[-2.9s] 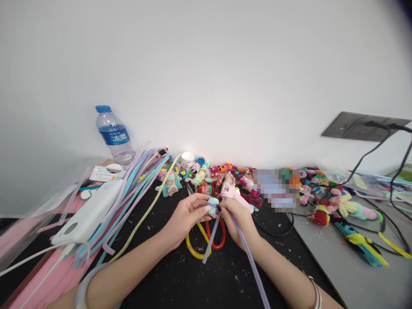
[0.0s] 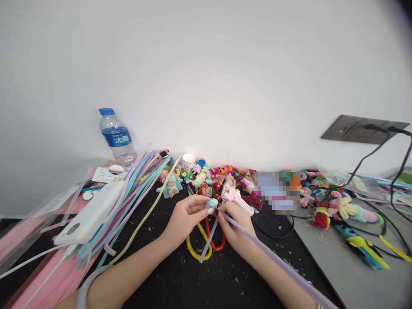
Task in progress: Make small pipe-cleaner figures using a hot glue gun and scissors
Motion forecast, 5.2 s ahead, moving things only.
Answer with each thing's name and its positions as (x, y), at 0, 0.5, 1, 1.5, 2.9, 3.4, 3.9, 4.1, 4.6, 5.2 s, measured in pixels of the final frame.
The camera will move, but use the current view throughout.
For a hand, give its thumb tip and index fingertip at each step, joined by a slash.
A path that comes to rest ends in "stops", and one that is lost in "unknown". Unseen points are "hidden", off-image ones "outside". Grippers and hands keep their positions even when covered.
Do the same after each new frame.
small pastel pipe-cleaner figure: (213, 206) (196, 189) (190, 182) (188, 182) (193, 186) (196, 188) (196, 188) (197, 191) (197, 191) (188, 182)
long purple pipe cleaner: (269, 253) (141, 193) (147, 174) (136, 178) (149, 174) (151, 172) (157, 161) (162, 157) (164, 159) (161, 199)
red and yellow scissors: (205, 236) (205, 236) (205, 236) (198, 222) (231, 201) (233, 202) (230, 206) (229, 207) (229, 208) (234, 208)
left hand: (212, 210)/(211, 201) (194, 191)/(192, 184) (187, 187)/(185, 181) (188, 185)/(185, 180) (192, 188)/(190, 182) (198, 194)/(195, 183) (197, 192)/(194, 182) (199, 193)/(197, 185) (199, 194)/(198, 186) (191, 187)/(186, 175)
right hand: (220, 213)/(218, 218) (235, 205)/(233, 188) (244, 196)/(235, 184) (199, 232)/(198, 216) (230, 203)/(240, 207) (232, 203)/(237, 202) (230, 210)/(235, 203) (228, 211)/(234, 204) (227, 210)/(233, 207) (233, 210)/(242, 212)

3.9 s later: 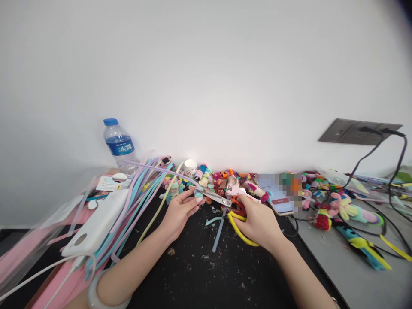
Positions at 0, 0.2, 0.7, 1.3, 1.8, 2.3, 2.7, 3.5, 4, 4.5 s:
small pastel pipe-cleaner figure: (199, 194) (200, 197) (201, 197) (192, 189) (190, 181) (203, 194) (215, 207) (221, 204) (217, 202) (208, 206)
long purple pipe cleaner: (161, 169) (166, 165) (168, 167) (168, 206) stops
red and yellow scissors: (234, 212) (233, 213) (233, 213) (237, 213) (201, 244) (196, 242) stops
left hand: (201, 198)/(197, 188) (202, 199)/(200, 191) (202, 200)/(201, 192) (195, 193)/(189, 182) (191, 188)/(186, 174) (205, 203)/(203, 185) (212, 215)/(209, 193) (204, 205)/(200, 212) (203, 201)/(201, 213) (208, 210)/(198, 209)
right hand: (233, 215)/(238, 207) (232, 216)/(237, 209) (231, 215)/(237, 212) (237, 215)/(246, 217) (205, 248)/(208, 235) (209, 220)/(207, 217) (217, 211)/(211, 200) (223, 208)/(218, 197) (221, 210)/(217, 195) (225, 210)/(221, 194)

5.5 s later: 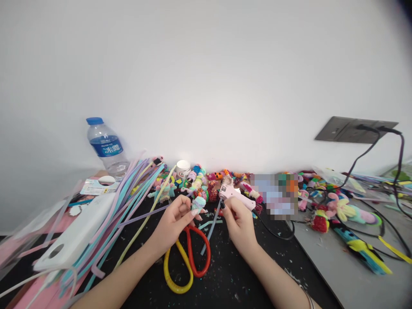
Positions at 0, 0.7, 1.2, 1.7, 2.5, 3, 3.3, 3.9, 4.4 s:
small pastel pipe-cleaner figure: (199, 204) (214, 206) (213, 210) (213, 213) (207, 218) (192, 197) (198, 203) (200, 207) (202, 209)
left hand: (197, 211)/(190, 212) (194, 211)/(198, 208) (189, 203)/(183, 219) (192, 204)/(188, 212) (200, 215)/(201, 200) (190, 200)/(189, 194) (196, 206)/(192, 204) (199, 209)/(194, 206) (199, 213)/(198, 207)
right hand: (224, 206)/(225, 215) (214, 215)/(215, 199) (214, 219)/(214, 199) (213, 221)/(213, 202) (210, 224)/(207, 207) (221, 200)/(217, 207) (210, 212)/(203, 203) (206, 216)/(207, 197) (206, 216)/(203, 202)

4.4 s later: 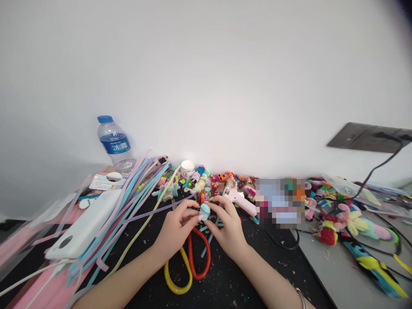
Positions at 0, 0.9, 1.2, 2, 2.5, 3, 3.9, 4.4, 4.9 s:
small pastel pipe-cleaner figure: (204, 212) (207, 215) (211, 210) (200, 219) (197, 216) (195, 222) stops
short teal pipe-cleaner piece: (208, 230) (208, 230) (208, 230) (208, 230) (208, 230) (208, 230) (208, 230) (213, 228) (208, 212)
left hand: (202, 216)/(200, 209) (202, 217)/(198, 219) (193, 207)/(198, 203) (195, 216)/(202, 207) (191, 216)/(202, 203) (189, 213)/(202, 204) (196, 213)/(199, 212) (206, 223)/(206, 226) (200, 212)/(202, 211)
right hand: (208, 218)/(206, 205) (208, 218)/(204, 205) (213, 213)/(209, 199) (211, 222)/(200, 204) (221, 212)/(211, 204) (231, 204)/(222, 199) (227, 207)/(221, 200) (227, 207)/(220, 201) (217, 212)/(211, 210)

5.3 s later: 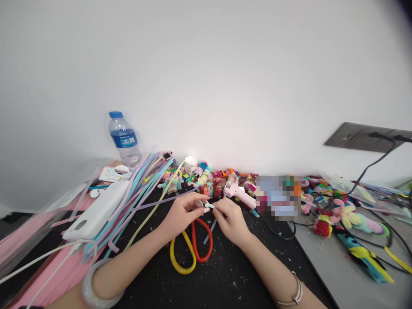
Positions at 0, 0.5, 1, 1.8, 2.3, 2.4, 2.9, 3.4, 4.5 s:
short teal pipe-cleaner piece: (210, 206) (201, 199) (207, 210) (210, 222) (213, 216) (213, 214) (208, 212) (210, 211) (211, 210)
left hand: (207, 209)/(209, 200) (205, 202)/(199, 213) (211, 215)/(203, 226) (208, 227)/(201, 234) (210, 220)/(209, 222) (208, 217)/(210, 220) (206, 213)/(209, 214) (204, 211)/(209, 212) (184, 181)/(192, 179)
right hand: (214, 208)/(210, 214) (212, 209)/(211, 216) (213, 207)/(213, 218) (210, 214)/(218, 226) (216, 206)/(224, 221) (217, 205)/(224, 221) (213, 209)/(220, 223) (215, 207)/(219, 224) (218, 206)/(213, 209)

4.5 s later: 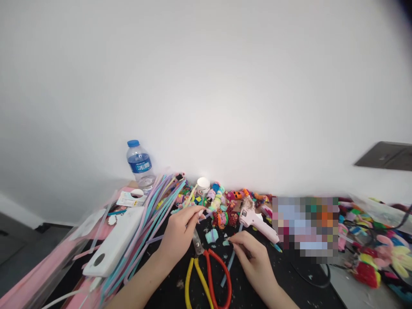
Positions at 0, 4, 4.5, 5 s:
long teal pipe cleaners: hidden (142, 164) (231, 226) (239, 241)
left hand: (198, 213)/(205, 210) (115, 150)/(111, 152) (220, 216)/(218, 217) (225, 230)/(221, 232)
right hand: (235, 242)/(229, 244) (240, 237)/(232, 233) (237, 243)/(237, 243) (243, 236)/(243, 245)

